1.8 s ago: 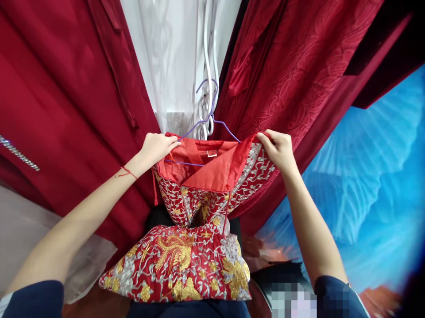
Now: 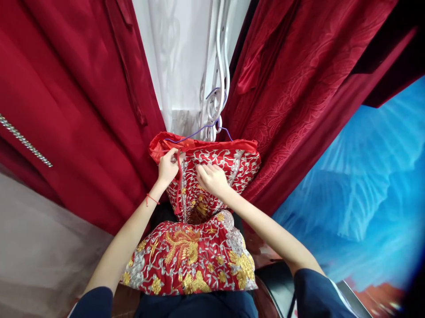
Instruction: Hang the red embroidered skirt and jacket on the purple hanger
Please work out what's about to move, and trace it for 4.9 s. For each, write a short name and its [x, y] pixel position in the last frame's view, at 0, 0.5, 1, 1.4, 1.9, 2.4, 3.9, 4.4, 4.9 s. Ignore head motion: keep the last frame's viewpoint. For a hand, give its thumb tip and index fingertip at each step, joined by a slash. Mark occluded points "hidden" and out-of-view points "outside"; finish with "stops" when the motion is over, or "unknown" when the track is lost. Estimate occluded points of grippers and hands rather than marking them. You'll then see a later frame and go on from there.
left hand: [183, 155]/[183, 156] [181, 157]/[182, 156] [180, 159]/[181, 157] [178, 157]/[183, 153] [153, 129]/[147, 121] [179, 157]/[164, 145] [180, 193]/[181, 194] [184, 194]/[187, 192] [179, 194]/[183, 193]
right hand: [199, 171]/[196, 170] [176, 184]/[181, 183] [182, 174]/[179, 171] [166, 175]/[173, 174] [174, 108]/[180, 111] [166, 104]/[172, 111] [184, 189]/[183, 195] unknown

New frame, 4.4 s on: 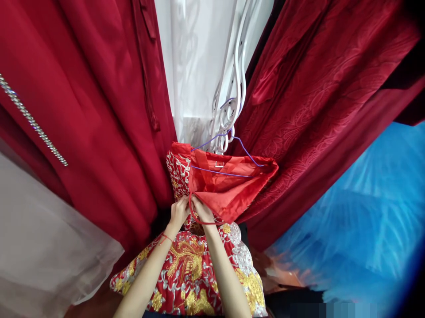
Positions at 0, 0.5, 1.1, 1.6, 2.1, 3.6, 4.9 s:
left hand: [189, 203]/[192, 201] [185, 203]/[189, 202] [187, 192]/[187, 192] [192, 195]/[191, 199] [192, 194]/[192, 195] [198, 145]/[200, 145] [196, 169]/[193, 163]

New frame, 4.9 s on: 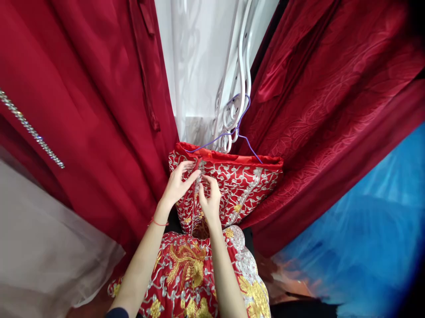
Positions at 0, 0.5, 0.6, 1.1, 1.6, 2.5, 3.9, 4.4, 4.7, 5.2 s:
red embroidered skirt: [222, 190] [223, 188] [224, 188] [215, 195] [224, 191] [220, 188] [216, 193] [214, 193] [214, 196] [211, 194]
left hand: [197, 171]/[195, 164] [197, 161]/[199, 164] [198, 159]/[199, 164] [197, 169]/[194, 173] [197, 172]/[195, 181] [194, 175]/[195, 186] [184, 164]/[188, 163] [198, 154]/[199, 155] [203, 174]/[201, 170] [191, 158]/[191, 161]
right hand: [202, 184]/[201, 177] [202, 186]/[198, 189] [205, 187]/[201, 190] [201, 158]/[196, 162] [196, 171]/[199, 181] [198, 201]/[206, 204] [217, 169]/[217, 174] [211, 156]/[205, 152] [199, 167]/[195, 165] [211, 160]/[209, 158]

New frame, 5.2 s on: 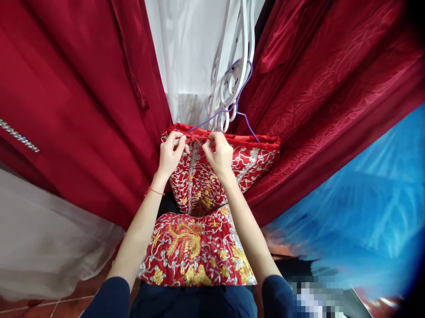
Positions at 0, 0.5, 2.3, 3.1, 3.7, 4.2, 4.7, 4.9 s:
red embroidered skirt: [207, 177] [207, 175] [213, 163] stops
red and gold embroidered jacket: [193, 250] [193, 250] [188, 249] [213, 238] [212, 242] [199, 261] [190, 221] [200, 210]
left hand: [186, 139]/[186, 142] [176, 139]/[175, 139] unknown
right hand: [207, 141]/[205, 139] [214, 139]/[211, 135] [232, 218]/[236, 227] [214, 223]/[214, 219] [179, 266]/[181, 259] [200, 224]/[201, 200] [243, 194]/[242, 189] [268, 197]/[262, 196]

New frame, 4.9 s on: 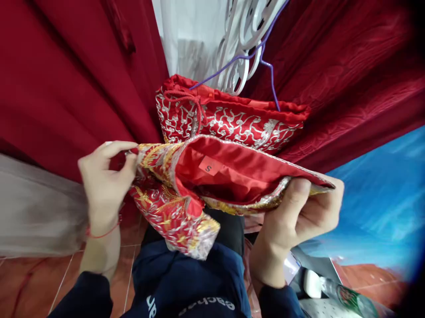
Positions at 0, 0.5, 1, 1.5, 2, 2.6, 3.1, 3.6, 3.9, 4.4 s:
red embroidered skirt: [222, 119] [222, 119] [222, 119] [222, 119] [222, 119] [222, 119] [222, 119] [222, 119] [222, 119] outside
red and gold embroidered jacket: [203, 190] [210, 190] [210, 190] [211, 191] [207, 195] [213, 192] [198, 183] [219, 153] [233, 100] outside
purple hanger: [256, 58] [256, 58] [256, 58] [256, 58] [256, 58] [256, 58] [256, 58] [256, 58] [256, 58] outside
left hand: [136, 153]/[140, 146] [203, 174]/[185, 149] [188, 173]/[192, 167] [197, 173]/[197, 177] [208, 180]/[202, 164] [222, 182]/[225, 170] [219, 136]/[212, 125] [240, 95]/[225, 93] [251, 62]/[242, 74] outside
right hand: [294, 176]/[283, 175] [249, 178]/[246, 187] [252, 176]/[250, 183] [243, 178]/[244, 178] [219, 181]/[221, 178] [230, 178]/[232, 177] [229, 135]/[228, 124] [266, 86]/[265, 76] [302, 29]/[295, 30] outside

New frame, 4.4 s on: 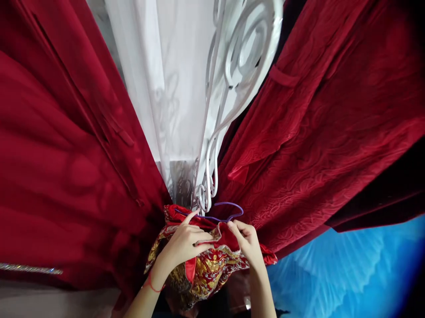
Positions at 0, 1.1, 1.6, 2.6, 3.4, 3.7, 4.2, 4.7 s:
red embroidered skirt: [222, 243] hidden hidden [272, 165] stops
red and gold embroidered jacket: [203, 267] hidden [273, 200] [365, 308] [290, 261] [248, 284] outside [119, 280]
purple hanger: [222, 216] hidden [295, 48] [261, 93] stops

